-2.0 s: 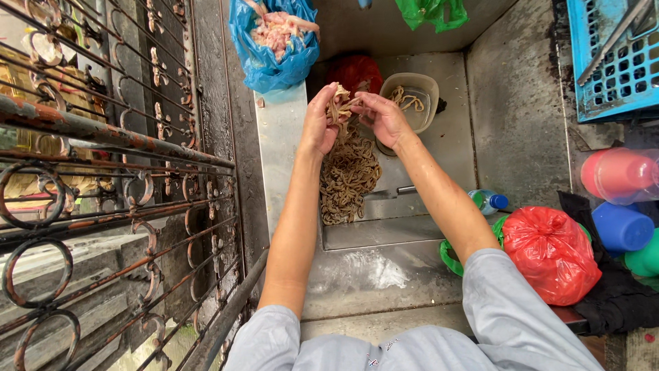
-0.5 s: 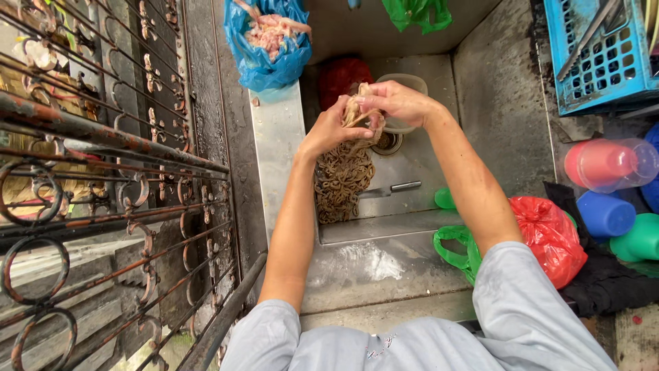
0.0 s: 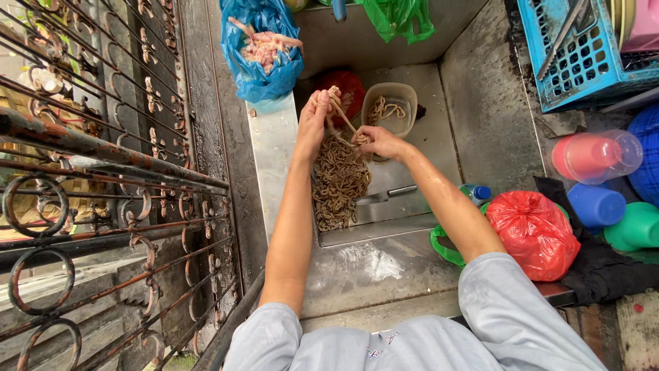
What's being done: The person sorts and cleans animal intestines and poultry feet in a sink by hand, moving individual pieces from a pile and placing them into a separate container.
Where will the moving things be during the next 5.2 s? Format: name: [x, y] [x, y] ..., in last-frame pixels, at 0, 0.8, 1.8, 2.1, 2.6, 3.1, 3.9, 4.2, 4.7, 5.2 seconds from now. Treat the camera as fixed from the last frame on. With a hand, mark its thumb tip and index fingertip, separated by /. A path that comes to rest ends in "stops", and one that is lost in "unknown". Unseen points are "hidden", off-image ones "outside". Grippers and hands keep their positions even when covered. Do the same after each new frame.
tangled bunch of intestines: [339, 113] [353, 127] [326, 108] [328, 108] [323, 108] [332, 111] [335, 113] [337, 113] [330, 114] [326, 114]
left hand: [328, 93]/[334, 107] [356, 137]/[356, 119] [333, 97]/[335, 103] [330, 96]/[329, 103] [323, 92]/[321, 98] [345, 106]/[335, 107] [349, 117]/[342, 113] [349, 119]/[341, 115] [342, 114]/[336, 108] [333, 109]/[328, 104]
right hand: [352, 152]/[352, 143] [370, 126]/[372, 118] [350, 121]/[352, 114] [333, 129]/[339, 116] [350, 116]/[349, 112] [371, 112]/[371, 106] [355, 116]/[358, 116] [352, 121]/[350, 117] [344, 141]/[345, 133] [353, 109]/[348, 94]

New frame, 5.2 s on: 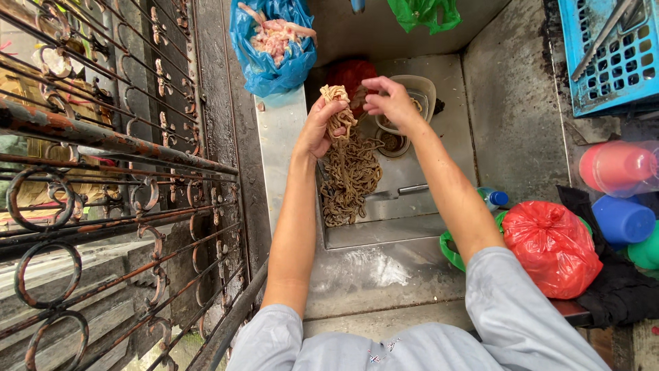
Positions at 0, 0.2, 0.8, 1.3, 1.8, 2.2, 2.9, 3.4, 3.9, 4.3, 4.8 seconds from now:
tangled bunch of intestines: [338, 109] [337, 110] [335, 103] [349, 113] [341, 108] [339, 103] [330, 95] [348, 104] [347, 104] [347, 104] [347, 114]
left hand: [345, 105]/[340, 98] [344, 102]/[340, 96] [346, 95]/[340, 94] [373, 131]/[347, 115] [360, 119]/[345, 111] [358, 111]/[341, 104] [348, 93]/[338, 90] [370, 121]/[348, 103] [371, 122]/[349, 107] [360, 122]/[347, 112] [355, 128]/[347, 119]
right hand: [367, 102]/[362, 87] [356, 125]/[343, 106] [346, 147]/[344, 158] [360, 122]/[359, 128] [355, 117]/[354, 133] [348, 132]/[352, 146] [347, 138]/[348, 148] [367, 93]/[362, 117] [361, 95]/[353, 115] [361, 97]/[353, 116] [354, 105]/[356, 124]

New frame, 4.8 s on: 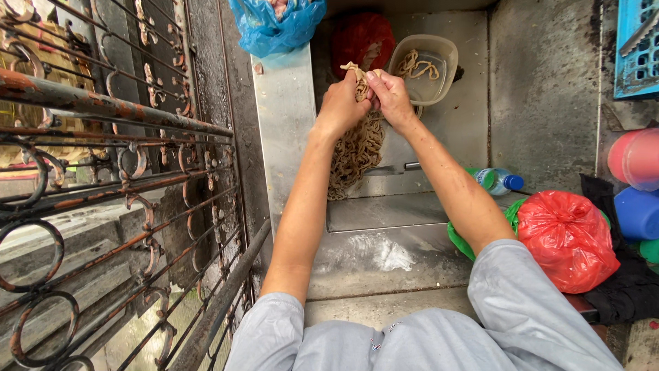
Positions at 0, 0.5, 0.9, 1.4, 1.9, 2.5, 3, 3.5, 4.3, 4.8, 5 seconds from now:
tangled bunch of intestines: [359, 82] [365, 74] [353, 61] [341, 53] [347, 55] [378, 81] [356, 56] [346, 55] [343, 78] [346, 104] [340, 129]
left hand: [367, 100]/[358, 88] [371, 99]/[364, 86] [366, 77]/[358, 63] [362, 54]/[351, 45] [368, 59]/[355, 61] [395, 95]/[388, 75] [372, 63]/[368, 49] [347, 48]/[336, 26] [355, 84]/[338, 65] [381, 134]/[357, 90] [369, 130]/[356, 98]
right hand: [369, 73]/[369, 96] [381, 60]/[374, 82] [365, 96]/[362, 81] [375, 72]/[372, 93] [371, 80]/[365, 99] [430, 44]/[415, 66] [389, 85]/[380, 69] [356, 105]/[352, 108] [403, 75]/[378, 105] [357, 127]/[345, 131] [363, 149]/[354, 139]

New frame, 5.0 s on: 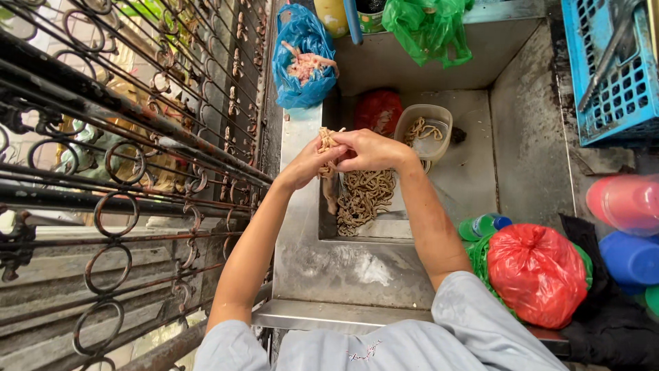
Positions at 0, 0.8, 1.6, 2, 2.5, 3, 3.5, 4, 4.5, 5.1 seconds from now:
tangled bunch of intestines: [328, 149] [290, 153] [270, 135] [287, 160] [304, 152] [305, 153] [281, 148] [320, 143] [408, 115] [420, 132]
left hand: [349, 151]/[346, 134] [305, 140]/[299, 135] [270, 112]/[281, 114] [299, 130]/[293, 133] [328, 140]/[310, 133] [319, 139]/[305, 132] [293, 135]/[284, 132] [339, 141]/[332, 134] [401, 133]/[400, 121] [366, 161]/[364, 152]
right hand: [342, 162]/[336, 156] [305, 154]/[306, 142] [365, 119]/[368, 113] [337, 136]/[337, 124] [328, 135]/[328, 124] [327, 143]/[327, 137] [360, 132]/[360, 129] [409, 50]/[415, 41] [406, 101]/[398, 106] [373, 184]/[376, 182]

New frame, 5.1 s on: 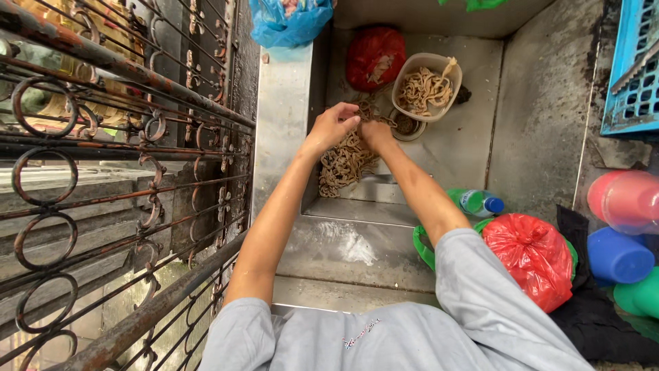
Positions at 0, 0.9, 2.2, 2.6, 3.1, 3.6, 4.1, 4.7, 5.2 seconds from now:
short intestine strand: hidden [365, 90] [341, 105] [343, 84] [325, 76] [337, 77] [341, 92] [361, 92] [421, 66]
left hand: [360, 120]/[358, 108] [363, 62]/[360, 64] [341, 118]/[334, 110] [338, 82]/[342, 85] [317, 62]/[321, 71] [328, 67]/[331, 77] [333, 74]/[340, 82] [366, 98]/[367, 102] [360, 109]/[364, 99]
right hand: [362, 141]/[365, 139] [360, 56]/[367, 61] [342, 108]/[345, 98] [345, 98]/[352, 86] [350, 96]/[358, 91] [368, 79]/[369, 65] [350, 86]/[352, 75] outside [402, 79]/[402, 73]

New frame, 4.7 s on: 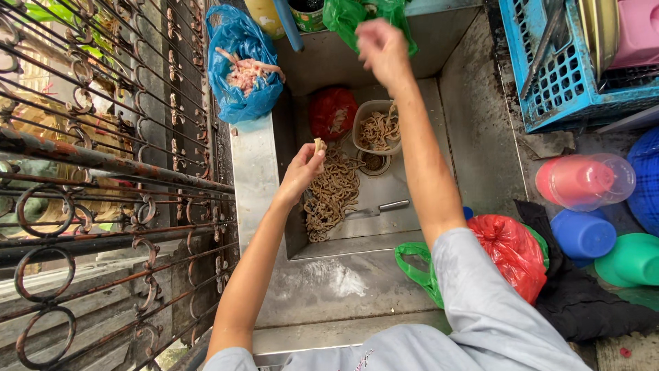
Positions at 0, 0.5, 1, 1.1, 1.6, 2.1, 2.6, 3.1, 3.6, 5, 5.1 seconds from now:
short intestine strand: [318, 145] [365, 114] hidden hidden hidden hidden hidden hidden hidden hidden hidden
long intestine strand: hidden hidden hidden [340, 162] [331, 154] [291, 138] [301, 125] [265, 129] [315, 142] stops
left hand: [323, 149]/[325, 152] [322, 159]/[324, 150] [328, 162]/[329, 155] [328, 162]/[329, 155] [325, 149]/[325, 147] [278, 117]/[281, 114] [308, 146]/[289, 133] [238, 107]/[255, 97] [325, 141]/[327, 149] [303, 133]/[304, 142] [320, 138]/[318, 140]
right hand: [358, 41]/[358, 25] [352, 128]/[351, 123] [337, 186]/[343, 182] [337, 183]/[344, 180] [323, 143]/[327, 148] [292, 152]/[299, 166] [301, 126]/[303, 138] [311, 160]/[313, 167] [322, 144]/[319, 134] [333, 135]/[338, 126] [323, 142]/[327, 128]

